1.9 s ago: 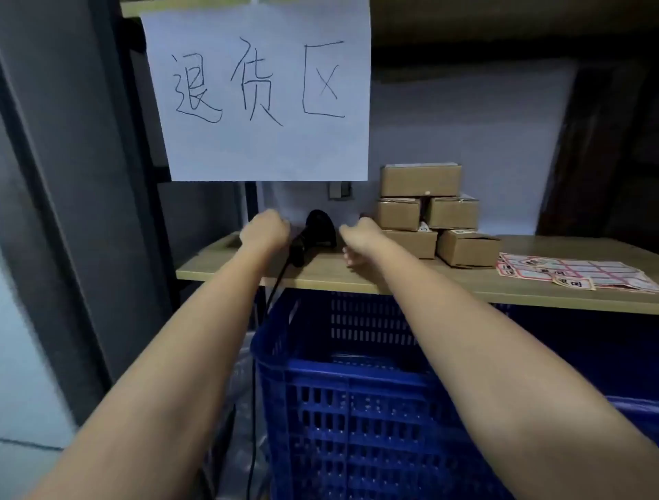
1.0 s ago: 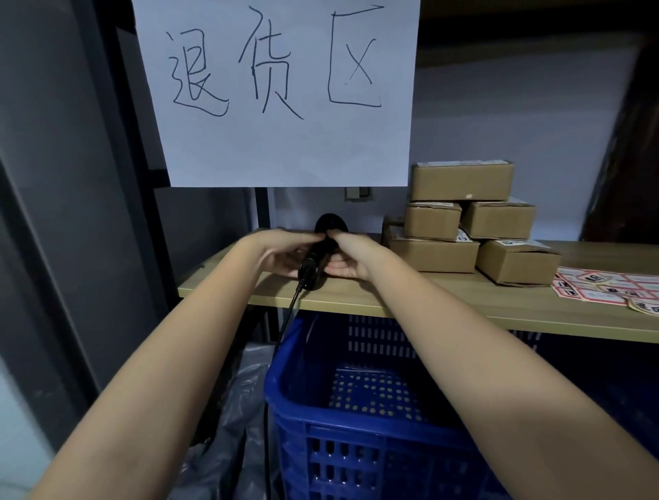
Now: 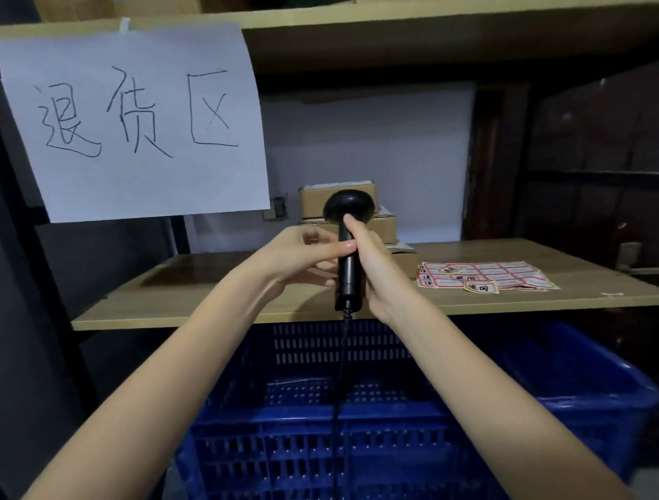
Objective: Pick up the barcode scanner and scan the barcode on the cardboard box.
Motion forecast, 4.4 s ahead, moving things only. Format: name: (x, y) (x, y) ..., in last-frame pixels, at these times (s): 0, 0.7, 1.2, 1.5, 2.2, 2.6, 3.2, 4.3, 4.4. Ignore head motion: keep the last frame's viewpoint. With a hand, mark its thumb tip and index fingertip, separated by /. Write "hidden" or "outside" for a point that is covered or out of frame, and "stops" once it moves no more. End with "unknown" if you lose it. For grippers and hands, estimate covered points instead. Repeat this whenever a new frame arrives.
black barcode scanner: (349, 244) (368, 237) (373, 224) (374, 223) (439, 239) (451, 265) (458, 271) (454, 252) (452, 255)
cardboard box with shipping label: (332, 198) (332, 198) (333, 201) (332, 201) (377, 242) (341, 248) (344, 246) (355, 279) (356, 279)
left hand: (357, 245)/(347, 247) (330, 197)/(299, 173) (319, 192)/(310, 182) (322, 194)/(315, 182) (359, 269)/(352, 196) (325, 280)/(327, 198) (331, 274)/(333, 196) (339, 281)/(320, 251) (340, 282)/(325, 254)
right hand: (338, 216)/(332, 230) (349, 221)/(354, 238) (364, 198)/(357, 224) (365, 201)/(359, 225) (436, 235)/(434, 265) (443, 269)/(437, 285) (454, 278)/(463, 291) (450, 246)/(452, 279) (447, 249)/(451, 281)

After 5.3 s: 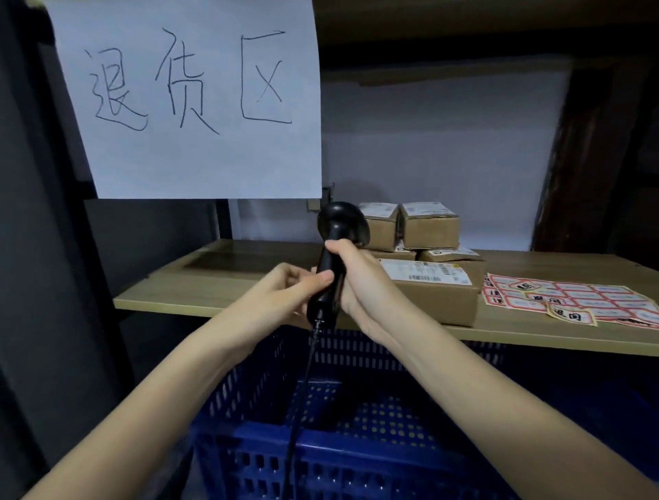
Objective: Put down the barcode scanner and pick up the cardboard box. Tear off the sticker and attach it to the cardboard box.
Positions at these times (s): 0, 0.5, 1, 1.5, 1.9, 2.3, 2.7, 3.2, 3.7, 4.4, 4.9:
black barcode scanner: (334, 260) (264, 241) (267, 253) (264, 255) (276, 257) stops
cardboard box with shipping label: (427, 292) (427, 292) (427, 292) (427, 292) (427, 292) (416, 289) (412, 293) (405, 289) (410, 298) (404, 286) (404, 286)
left hand: (334, 273)/(327, 281) (267, 239)/(272, 257) (271, 246)/(272, 264) (273, 241)/(267, 265) (299, 241)/(287, 219) (404, 281)/(386, 242) (390, 292)/(394, 263) (473, 325)/(440, 304) (382, 310)/(409, 287) (552, 303)/(548, 291) (559, 292)/(540, 305)
right hand: (319, 241)/(319, 252) (268, 233)/(268, 243) (272, 249)/(276, 253) (272, 249)/(271, 257) (303, 228)/(307, 215) (460, 275)/(461, 263) (465, 310)/(457, 276) (475, 301)/(442, 278) (437, 311)/(424, 288) (580, 308)/(600, 314) (588, 314)/(599, 315)

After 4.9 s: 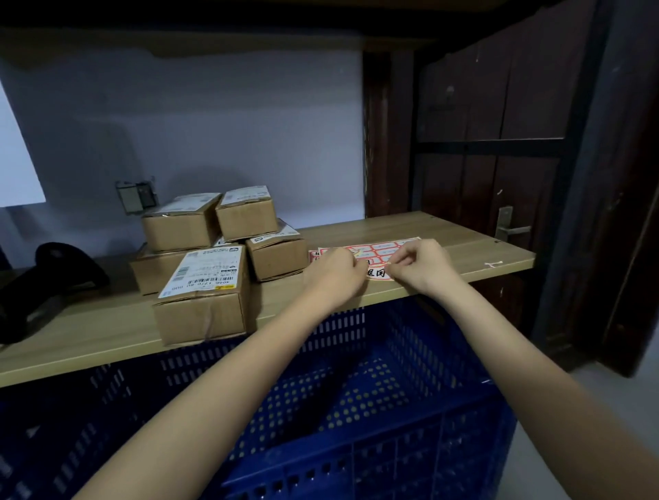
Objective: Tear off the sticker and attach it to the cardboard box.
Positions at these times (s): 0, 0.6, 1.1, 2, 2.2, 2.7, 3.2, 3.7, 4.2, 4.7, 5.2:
red-bordered sticker with handwritten characters: (378, 272) (262, 266) (215, 302) (192, 306) (187, 310) (193, 304) (227, 275) (218, 320) (183, 343) (191, 323) (198, 314)
yellow sticker backing paper: hidden hidden hidden hidden hidden (187, 315) (127, 318) (107, 326) hidden hidden hidden
left hand: (361, 256)/(353, 270) (249, 264)/(247, 296) (200, 317)/(210, 315) (187, 319)/(201, 320) (181, 321)/(194, 322) (177, 315)/(186, 324) (113, 316)/(102, 327) (111, 281)/(123, 308) (169, 339)/(168, 349) (183, 317)/(172, 328) (185, 309)/(177, 320)
right hand: (386, 269)/(390, 269) (275, 260)/(279, 256) (227, 285)/(235, 283) (182, 322)/(195, 318) (179, 322)/(193, 320) (195, 303)/(199, 303) (245, 271)/(240, 276) (216, 304)/(221, 322) (178, 348)/(204, 301) (194, 314)/(209, 301) (209, 304)/(213, 309)

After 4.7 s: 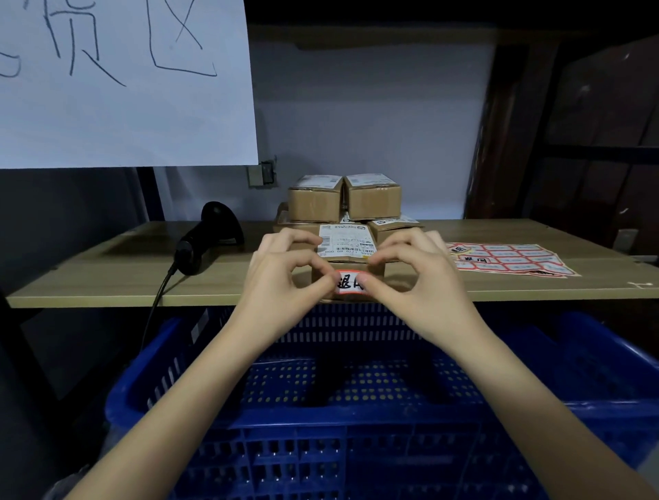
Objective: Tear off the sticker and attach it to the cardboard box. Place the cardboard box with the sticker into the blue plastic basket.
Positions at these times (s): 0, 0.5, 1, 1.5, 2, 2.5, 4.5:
cardboard box with shipping label: (347, 260) (346, 261) (346, 261) (346, 261) (345, 260) (349, 262) (530, 359)
red-bordered sticker with handwritten characters: (351, 281) (349, 276) (350, 275) (351, 274) (349, 273) (351, 273) (541, 383)
left hand: (341, 276)/(344, 281) (339, 269)/(330, 278) (342, 271)/(328, 280) (347, 270)/(332, 255) (343, 276)/(332, 249) (321, 241)/(331, 264) (521, 361)/(490, 362)
right hand: (356, 274)/(363, 266) (359, 269)/(362, 274) (361, 267)/(377, 267) (352, 273)/(357, 254) (354, 278)/(357, 251) (379, 245)/(363, 255) (544, 342)/(543, 358)

